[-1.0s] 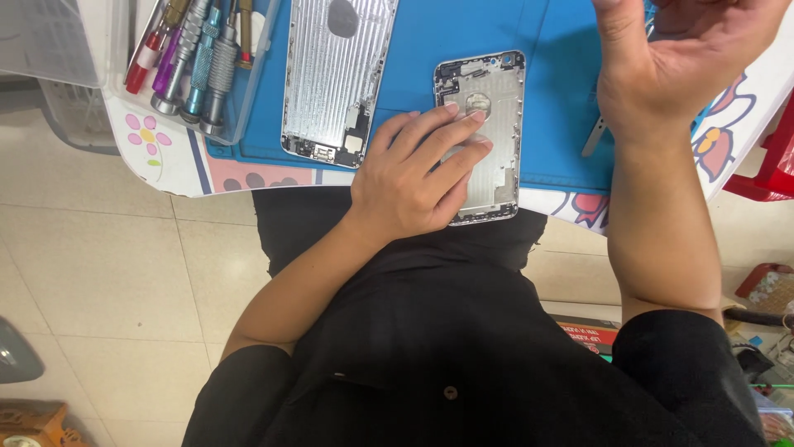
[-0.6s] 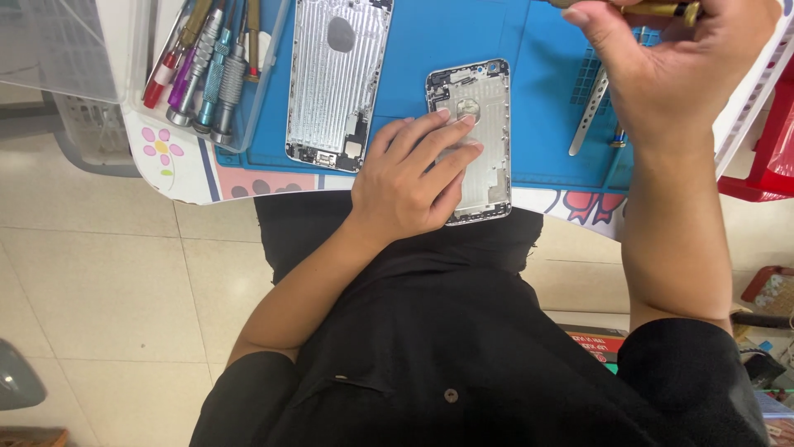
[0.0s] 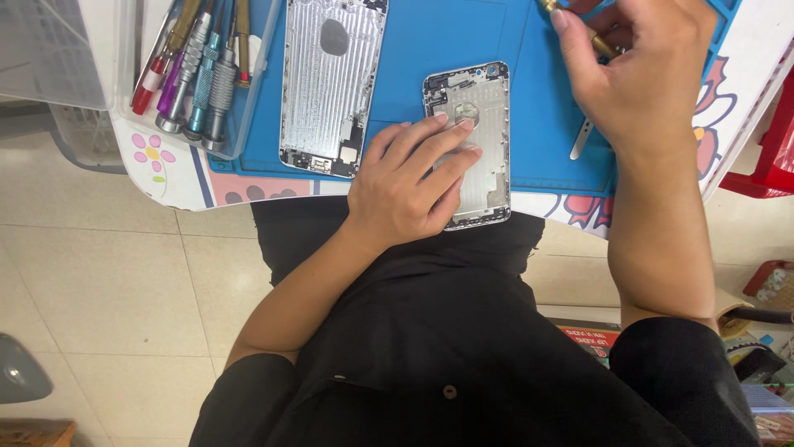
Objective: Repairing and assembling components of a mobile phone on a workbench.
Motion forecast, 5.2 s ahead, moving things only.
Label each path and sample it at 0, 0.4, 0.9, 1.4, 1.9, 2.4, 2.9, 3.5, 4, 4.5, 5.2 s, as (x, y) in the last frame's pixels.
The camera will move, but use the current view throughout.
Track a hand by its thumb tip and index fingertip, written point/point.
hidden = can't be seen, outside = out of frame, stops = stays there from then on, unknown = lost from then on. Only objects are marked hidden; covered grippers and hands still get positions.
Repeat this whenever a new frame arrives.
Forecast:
brass screwdriver: (591, 36) (575, 25) (573, 27) hidden hidden hidden (570, 68) (481, 235) (572, 200) (572, 117) (568, 125)
brass screwdriver with blue band: (643, 110) (643, 110) (643, 110) (643, 110) (643, 110) (643, 110) (643, 110) (643, 110) (643, 110) (643, 110) (648, 88)
left hand: (457, 173)/(473, 150) (459, 170)/(474, 147) (457, 170)/(473, 147) (459, 171)/(474, 148) (459, 173)/(474, 150) (458, 172)/(473, 150) (455, 179)/(468, 155) (433, 281)/(427, 278) (478, 342)/(497, 309) (467, 216)/(470, 188) (464, 205)/(464, 166)
right hand: (576, 21)/(582, 11) (570, 22)/(557, 10) (579, 37)/(563, 22) (577, 51)/(546, 22) (573, 39)/(563, 34) (595, 47)/(579, 33) (575, 97)/(537, 86) (477, 239)/(481, 212) (559, 215)/(572, 171) (563, 133)/(595, 83) (647, 137)/(677, 77)

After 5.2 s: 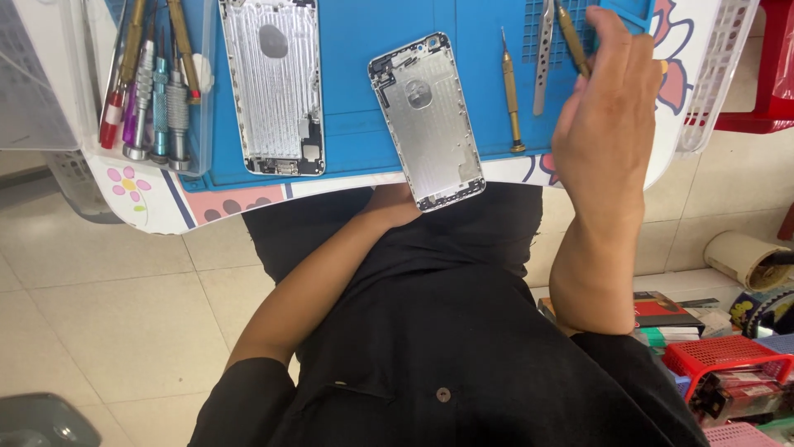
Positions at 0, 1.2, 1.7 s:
brass screwdriver with blue band: (572, 40) (474, 66) (452, 77)
left hand: (446, 192)/(440, 155) (399, 201)/(403, 177) (407, 194)/(410, 171)
right hand: (589, 88)/(597, 24) (474, 77)/(457, 83) (427, 88)/(427, 86)

